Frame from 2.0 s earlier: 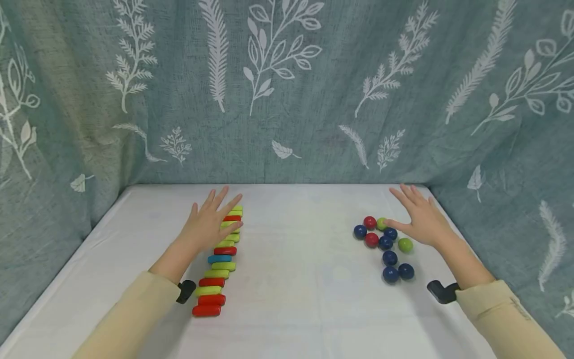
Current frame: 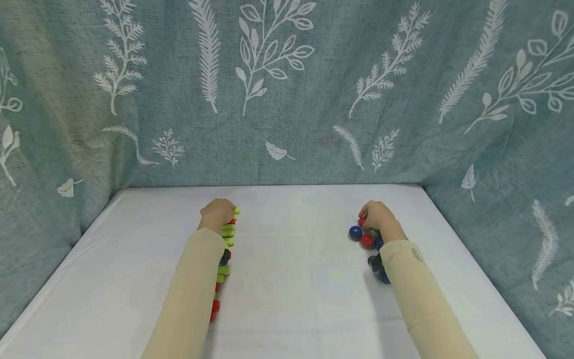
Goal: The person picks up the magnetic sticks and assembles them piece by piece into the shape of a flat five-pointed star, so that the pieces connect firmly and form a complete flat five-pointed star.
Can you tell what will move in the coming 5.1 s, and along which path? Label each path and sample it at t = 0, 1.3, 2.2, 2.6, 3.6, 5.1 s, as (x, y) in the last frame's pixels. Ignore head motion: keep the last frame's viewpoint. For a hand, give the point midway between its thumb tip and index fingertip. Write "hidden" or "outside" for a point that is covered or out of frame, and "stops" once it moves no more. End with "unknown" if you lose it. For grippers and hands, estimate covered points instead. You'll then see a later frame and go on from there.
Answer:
yellow-green magnetic stick: (234, 210) (261, 226) (277, 242) (284, 245) stops
red magnetic ball: (363, 221) (336, 222) (319, 238) (311, 242) (305, 243) (302, 241)
left hand: (223, 208) (249, 223) (265, 240) (271, 243) (277, 245) (267, 238)
right hand: (349, 222) (323, 220) (306, 236) (298, 239) (291, 241) (290, 237)

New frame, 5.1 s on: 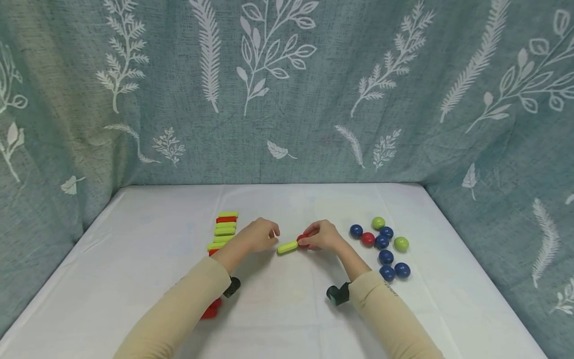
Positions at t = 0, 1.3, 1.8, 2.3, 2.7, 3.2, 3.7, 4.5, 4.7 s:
yellow-green magnetic stick: (287, 247) (291, 254) (291, 253) (294, 254) (294, 254) (298, 255) (301, 254) (302, 245) (301, 245)
red magnetic ball: (302, 240) (303, 241) (303, 240) (302, 240) (300, 240) (297, 239) (295, 239) (286, 240) (285, 240)
yellow-green magnetic stick: (228, 214) (231, 214) (231, 212) (244, 212) (263, 227) (277, 237) (281, 242) (277, 255) (278, 257)
left hand: (268, 237) (215, 215) (217, 211) (231, 212) (249, 225) (262, 236) (267, 241) (280, 238) (279, 238)
right hand: (290, 236) (290, 237) (290, 236) (290, 236) (289, 236) (285, 235) (284, 234) (292, 230) (301, 226)

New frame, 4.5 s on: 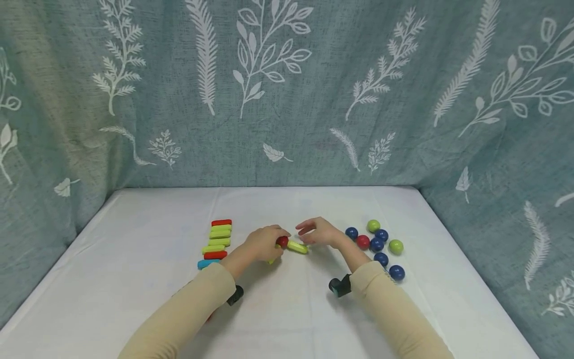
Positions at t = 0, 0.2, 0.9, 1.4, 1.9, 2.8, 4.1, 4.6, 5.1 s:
yellow-green magnetic stick: (273, 257) (274, 259) (279, 259) (279, 259) (278, 260) (277, 259) (278, 261) (281, 261) (284, 266)
dark blue magnetic ball: (352, 233) (352, 233) (352, 233) (351, 235) (349, 234) (329, 240) (312, 242) (310, 237) (307, 237)
right hand: (288, 232) (297, 228) (330, 221) (336, 229) (334, 230) (316, 235) (300, 238) (303, 236) (304, 245)

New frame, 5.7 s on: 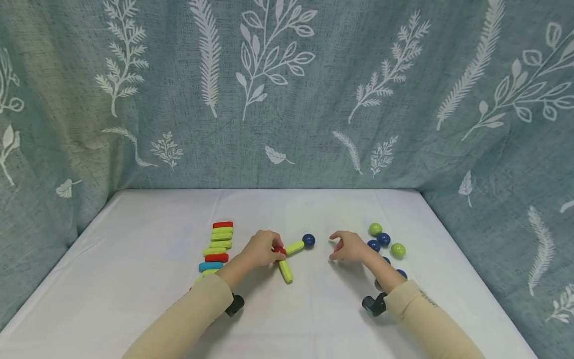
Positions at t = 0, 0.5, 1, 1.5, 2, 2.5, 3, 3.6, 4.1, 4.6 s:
yellow-green magnetic stick: (294, 247) (288, 245) (284, 245) (283, 248) (285, 255) stops
red magnetic ball: (279, 253) (278, 257) (279, 262) (282, 265) (288, 274) stops
yellow-green magnetic stick: (285, 270) (291, 270) (298, 266) (301, 267) (303, 267) (305, 268) (303, 270) stops
dark blue magnetic ball: (309, 240) (297, 234) (286, 233) (283, 235) (283, 241) stops
red magnetic stick: (222, 224) (222, 224) (222, 224) (222, 224) (222, 224) (222, 224) (225, 223) (226, 221) (245, 222) (274, 228)
left hand: (273, 252) (271, 254) (272, 258) (275, 261) (276, 266) (223, 219) (213, 222) (212, 222) (231, 222) (261, 228)
right hand: (317, 245) (308, 253) (290, 266) (292, 266) (283, 266) (286, 270) stops

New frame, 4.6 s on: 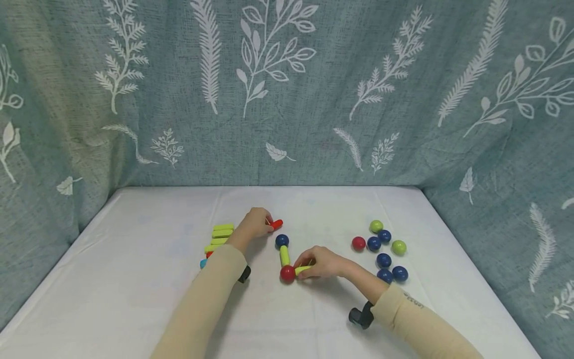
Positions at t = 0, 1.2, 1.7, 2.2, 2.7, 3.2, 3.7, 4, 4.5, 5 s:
red magnetic ball: (287, 274) (291, 274) (289, 275) (288, 275) (285, 276) (279, 278) (279, 277) (279, 278) (290, 279) (300, 281)
red magnetic stick: (275, 225) (294, 232) (294, 232) (295, 233) (297, 236) (299, 239) (299, 240) (298, 241) (295, 237) (290, 239)
red magnetic ball: (359, 243) (359, 243) (358, 243) (357, 243) (349, 243) (326, 240) (314, 237) (313, 236) (306, 231) (297, 230)
left hand: (262, 226) (281, 234) (280, 236) (280, 236) (281, 237) (281, 240) (281, 240) (281, 240) (276, 246) (271, 251)
right hand: (285, 270) (289, 269) (317, 240) (339, 241) (334, 241) (315, 236) (302, 233) (301, 233) (307, 235) (304, 255)

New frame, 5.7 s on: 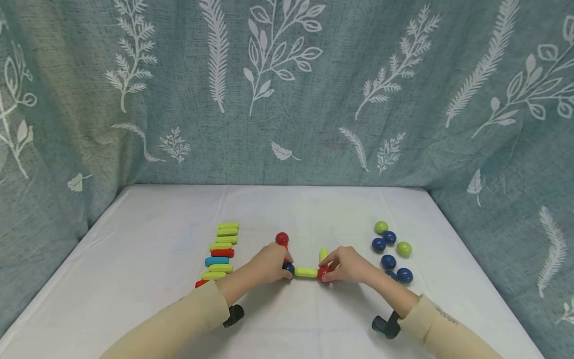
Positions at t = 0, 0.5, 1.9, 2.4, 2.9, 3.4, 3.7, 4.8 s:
yellow-green magnetic stick: (306, 272) (307, 274) (307, 274) (307, 274) (307, 274) (307, 274) (307, 274) (318, 268)
red magnetic ball: (324, 273) (325, 272) (326, 273) (326, 274) (326, 273) (326, 273) (326, 272) (334, 262)
yellow-green magnetic stick: (324, 255) (327, 255) (329, 254) (328, 255) (329, 254) (329, 254) (329, 253) (330, 246)
dark blue magnetic ball: (288, 269) (288, 273) (288, 274) (288, 274) (288, 274) (288, 274) (288, 274) (301, 275)
red magnetic stick: (284, 248) (282, 253) (284, 257) (284, 257) (284, 257) (284, 257) (284, 257) (290, 260)
yellow-green magnetic stick: (228, 226) (228, 226) hidden (236, 222) (270, 223) (290, 228) (294, 232) (290, 237)
right hand: (309, 271) (310, 270) (310, 270) (310, 270) (311, 270) (310, 270) (311, 270) (318, 260)

